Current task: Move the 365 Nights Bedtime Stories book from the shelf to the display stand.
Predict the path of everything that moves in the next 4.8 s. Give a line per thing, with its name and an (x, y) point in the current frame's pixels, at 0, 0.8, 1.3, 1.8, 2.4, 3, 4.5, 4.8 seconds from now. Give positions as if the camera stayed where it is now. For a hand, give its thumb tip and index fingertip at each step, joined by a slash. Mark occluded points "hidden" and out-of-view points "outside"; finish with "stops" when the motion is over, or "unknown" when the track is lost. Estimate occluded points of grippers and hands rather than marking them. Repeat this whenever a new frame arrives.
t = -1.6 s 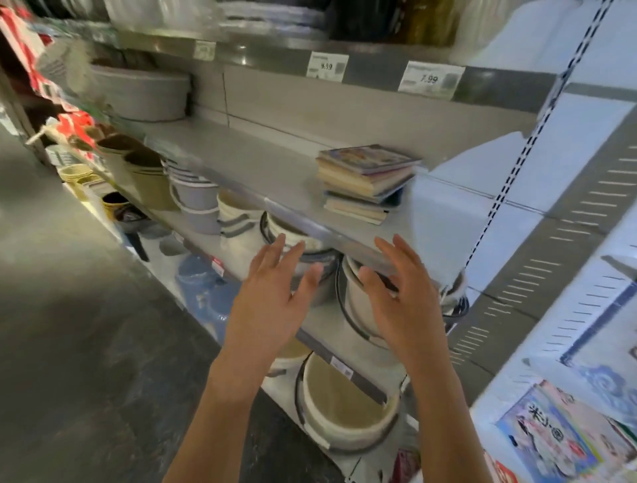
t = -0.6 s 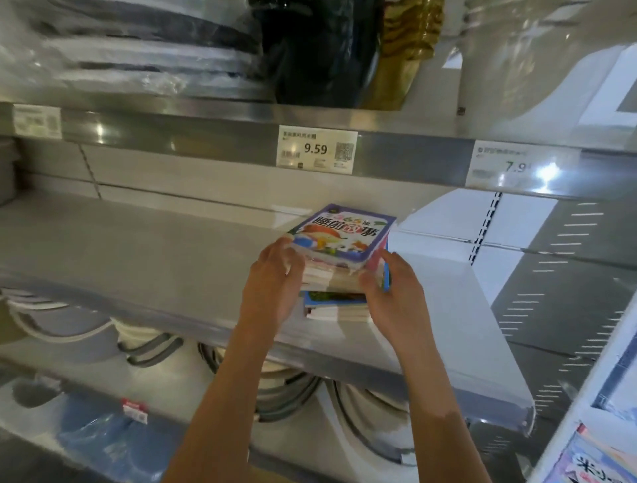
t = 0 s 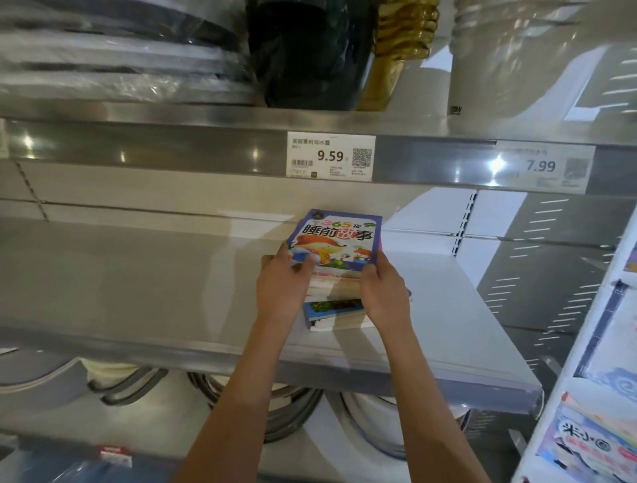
purple 365 Nights Bedtime Stories book bundle: (335, 242) (341, 258) (348, 289) (404, 356) outside hidden hidden outside
left hand: (314, 250)/(297, 245) (317, 264)/(307, 255) (314, 319)/(298, 288) (345, 403)/(326, 347) outside unknown
right hand: (368, 260)/(364, 252) (359, 268)/(369, 262) (375, 331)/(387, 304) (454, 456)/(485, 400) unknown

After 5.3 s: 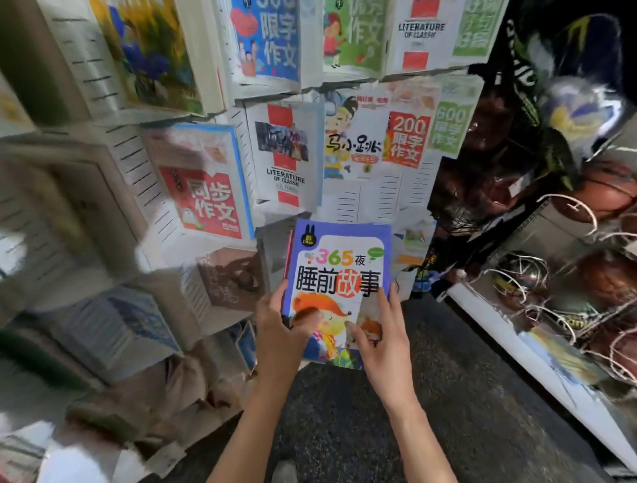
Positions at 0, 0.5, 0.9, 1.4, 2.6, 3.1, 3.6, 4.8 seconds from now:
purple 365 Nights Bedtime Stories book bundle: (338, 291) (328, 273) (322, 255) (308, 245) (303, 242) (306, 236) (307, 236) (378, 348)
left hand: (316, 314)/(294, 282) (316, 293)/(289, 272) (303, 266)/(288, 259) (292, 261)/(284, 251) (294, 247)/(294, 247) (299, 238)/(295, 231) (303, 237)/(303, 231) outside
right hand: (350, 323)/(376, 281) (347, 288)/(355, 258) (337, 272)/(343, 246) (322, 260)/(322, 239) (320, 254)/(322, 236) (318, 247)/(328, 219) (323, 245)/(326, 222) outside/(186, 351)

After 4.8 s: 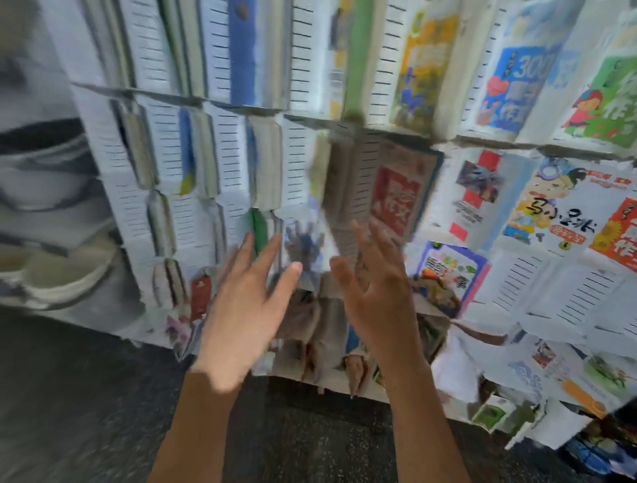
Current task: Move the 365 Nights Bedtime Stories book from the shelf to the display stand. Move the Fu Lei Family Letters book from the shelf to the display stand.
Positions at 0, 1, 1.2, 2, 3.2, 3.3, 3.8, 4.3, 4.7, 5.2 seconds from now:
left hand: (297, 259)/(280, 225) outside outside outside outside outside outside outside outside outside
right hand: (335, 255)/(350, 216) outside outside outside outside outside outside outside outside outside

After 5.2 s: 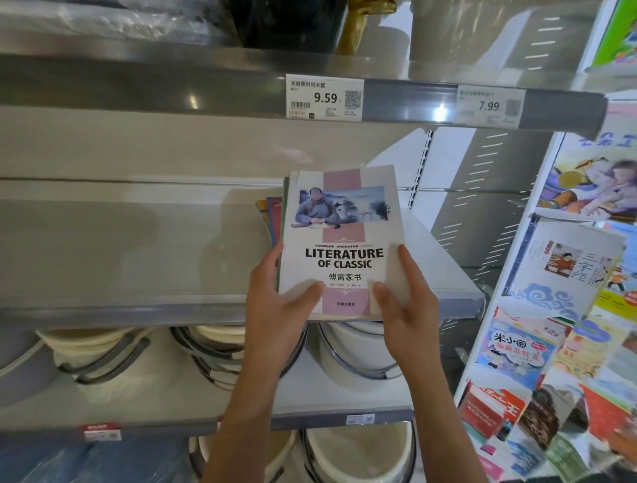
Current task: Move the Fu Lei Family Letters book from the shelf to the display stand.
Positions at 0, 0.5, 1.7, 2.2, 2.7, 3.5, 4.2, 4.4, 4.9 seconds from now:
white Fu Lei Family Letters book bundle: (341, 243) (493, 302) outside outside outside outside outside outside outside
left hand: (321, 281)/(291, 241) (515, 374)/(453, 303) outside outside outside outside outside outside outside
right hand: (377, 280)/(398, 245) (569, 381)/(602, 334) outside outside outside outside outside outside outside

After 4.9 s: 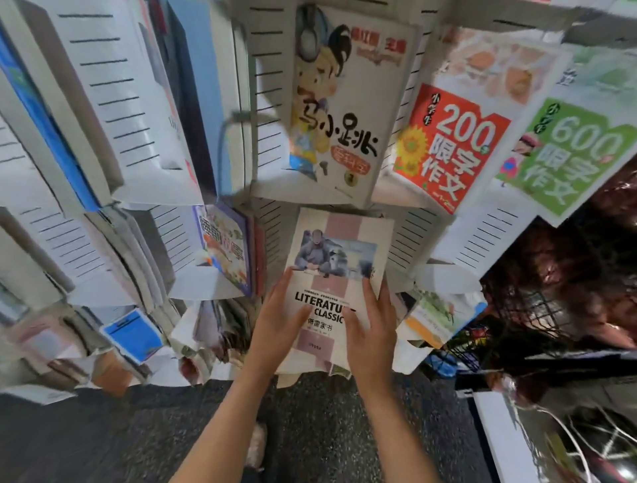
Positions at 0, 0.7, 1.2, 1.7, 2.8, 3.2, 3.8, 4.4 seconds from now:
white Fu Lei Family Letters book bundle: (333, 287) (329, 260) (324, 259) (318, 252) (325, 247) (325, 244) (309, 245) (309, 245)
left hand: (314, 301)/(293, 266) (317, 273)/(289, 236) (305, 280)/(305, 263) (302, 252)/(303, 237) (304, 241)/(310, 227) (315, 236)/(317, 222) (331, 286)/(324, 245) unknown
right hand: (346, 303)/(370, 270) (332, 284)/(348, 253) (332, 282)/(347, 257) (332, 281)/(340, 250) (339, 253)/(363, 227) (343, 253)/(365, 224) (366, 276)/(388, 243) outside/(192, 315)

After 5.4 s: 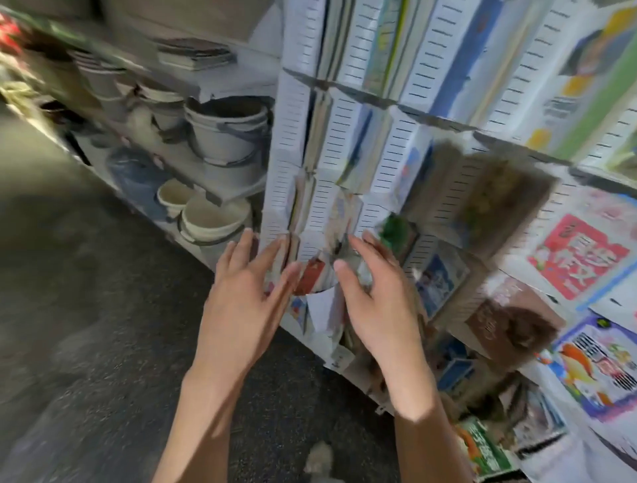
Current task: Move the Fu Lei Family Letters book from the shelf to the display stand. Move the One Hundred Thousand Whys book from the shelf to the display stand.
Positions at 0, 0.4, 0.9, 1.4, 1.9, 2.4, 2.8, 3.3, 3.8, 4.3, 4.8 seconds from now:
pink and blue One Hundred Thousand Whys book bundle: (194, 52) (194, 52) (194, 52) (194, 52) (194, 52) (193, 51) (207, 60) (209, 62) (208, 67) (202, 67) (194, 69)
left hand: (298, 260)/(282, 231) (195, 162)/(183, 152) (159, 104)/(154, 103) (103, 54)/(110, 60) (109, 38)/(118, 45) (152, 32)/(153, 32) (167, 39)/(162, 44) (170, 41)/(166, 44) (162, 38)/(165, 40) (154, 40)/(151, 35) (141, 39)/(138, 31)
right hand: (336, 259)/(345, 228) (227, 158)/(237, 143) (184, 101)/(192, 95) (132, 58)/(141, 51) (132, 47)/(143, 42) (171, 31)/(181, 33) (183, 40)/(184, 44) (184, 42)/(182, 39) (183, 43)/(186, 43) (173, 45)/(177, 42) (162, 46)/(170, 50)

